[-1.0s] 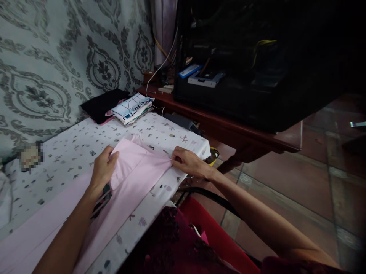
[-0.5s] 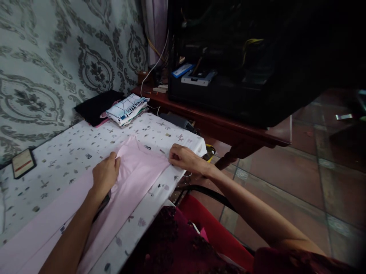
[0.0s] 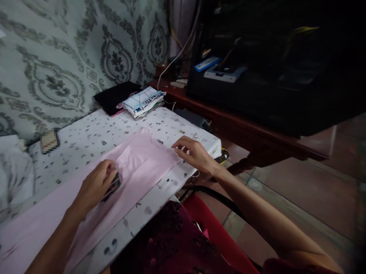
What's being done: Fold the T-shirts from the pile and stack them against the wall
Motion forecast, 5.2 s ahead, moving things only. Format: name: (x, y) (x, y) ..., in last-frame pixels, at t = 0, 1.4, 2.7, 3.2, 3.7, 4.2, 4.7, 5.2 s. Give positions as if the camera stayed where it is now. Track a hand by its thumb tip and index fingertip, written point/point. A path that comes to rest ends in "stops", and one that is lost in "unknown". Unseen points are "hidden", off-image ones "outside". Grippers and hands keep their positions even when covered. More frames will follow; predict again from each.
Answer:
left hand: (116, 169)/(115, 167) outside unknown
right hand: (175, 150)/(170, 150) (120, 156)/(121, 152) (178, 151)/(178, 154) (176, 155)/(177, 156) (131, 155)/(129, 143) (138, 145)/(139, 135) (123, 159)/(123, 150) (40, 247)/(48, 217)

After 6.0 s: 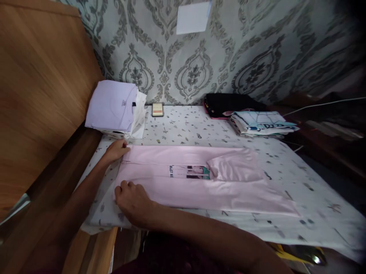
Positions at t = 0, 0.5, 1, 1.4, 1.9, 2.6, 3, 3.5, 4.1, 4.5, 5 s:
pink T-shirt: (196, 175) (200, 175) (207, 176) (207, 176) (207, 176) (211, 177) (211, 178) (212, 180) (216, 178) stops
left hand: (129, 148)/(126, 148) (148, 139)/(148, 136) (205, 149)/(196, 147) (205, 149)/(199, 148) (206, 148)/(206, 145) (178, 153)/(179, 144) (181, 146)/(176, 146) (172, 148)/(171, 147) (163, 230)/(178, 210) (167, 221)/(173, 211) (151, 240)/(158, 225)
right hand: (120, 199)/(119, 193) (152, 188)/(152, 184) (221, 204)/(215, 199) (218, 194)/(209, 189) (227, 198)/(216, 189) (196, 157)/(196, 148) (196, 158)/(196, 148) (196, 158)/(195, 149) (173, 175)/(172, 162) (172, 175)/(170, 162) (171, 176)/(170, 162)

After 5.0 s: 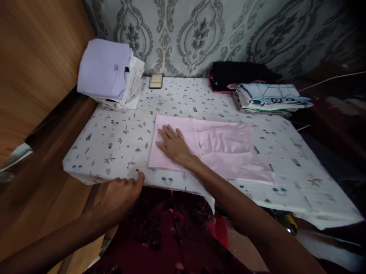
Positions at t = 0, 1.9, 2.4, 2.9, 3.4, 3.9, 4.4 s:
pink T-shirt: (200, 146) (227, 149) (229, 150) (230, 150) (231, 151) (228, 152) (223, 154)
left hand: (132, 187)/(140, 178) (244, 137)/(240, 125) (268, 141)/(257, 128) (269, 144)/(259, 130) (259, 148)/(256, 133) (231, 116)/(232, 109) (218, 112)/(217, 116)

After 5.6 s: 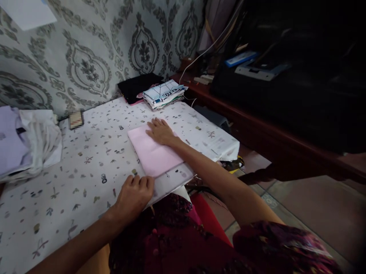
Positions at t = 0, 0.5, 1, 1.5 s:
left hand: (143, 185)/(147, 184) (146, 189)/(160, 173) (143, 193)/(149, 185) (138, 166)/(136, 162)
right hand: (146, 130)/(148, 123) (146, 130)/(148, 123) (147, 130)/(148, 123) (153, 123)/(151, 123)

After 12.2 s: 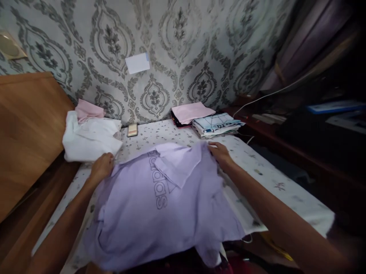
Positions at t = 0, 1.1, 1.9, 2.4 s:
lavender Adidas T-shirt: (160, 202) (157, 202) (154, 184) (152, 178)
left hand: (112, 161)/(114, 161) (110, 161)/(111, 161) (107, 143)/(105, 146) (103, 136)/(101, 138)
right hand: (208, 145)/(208, 146) (190, 160)/(187, 161) (174, 127)/(176, 125) (174, 121)/(173, 119)

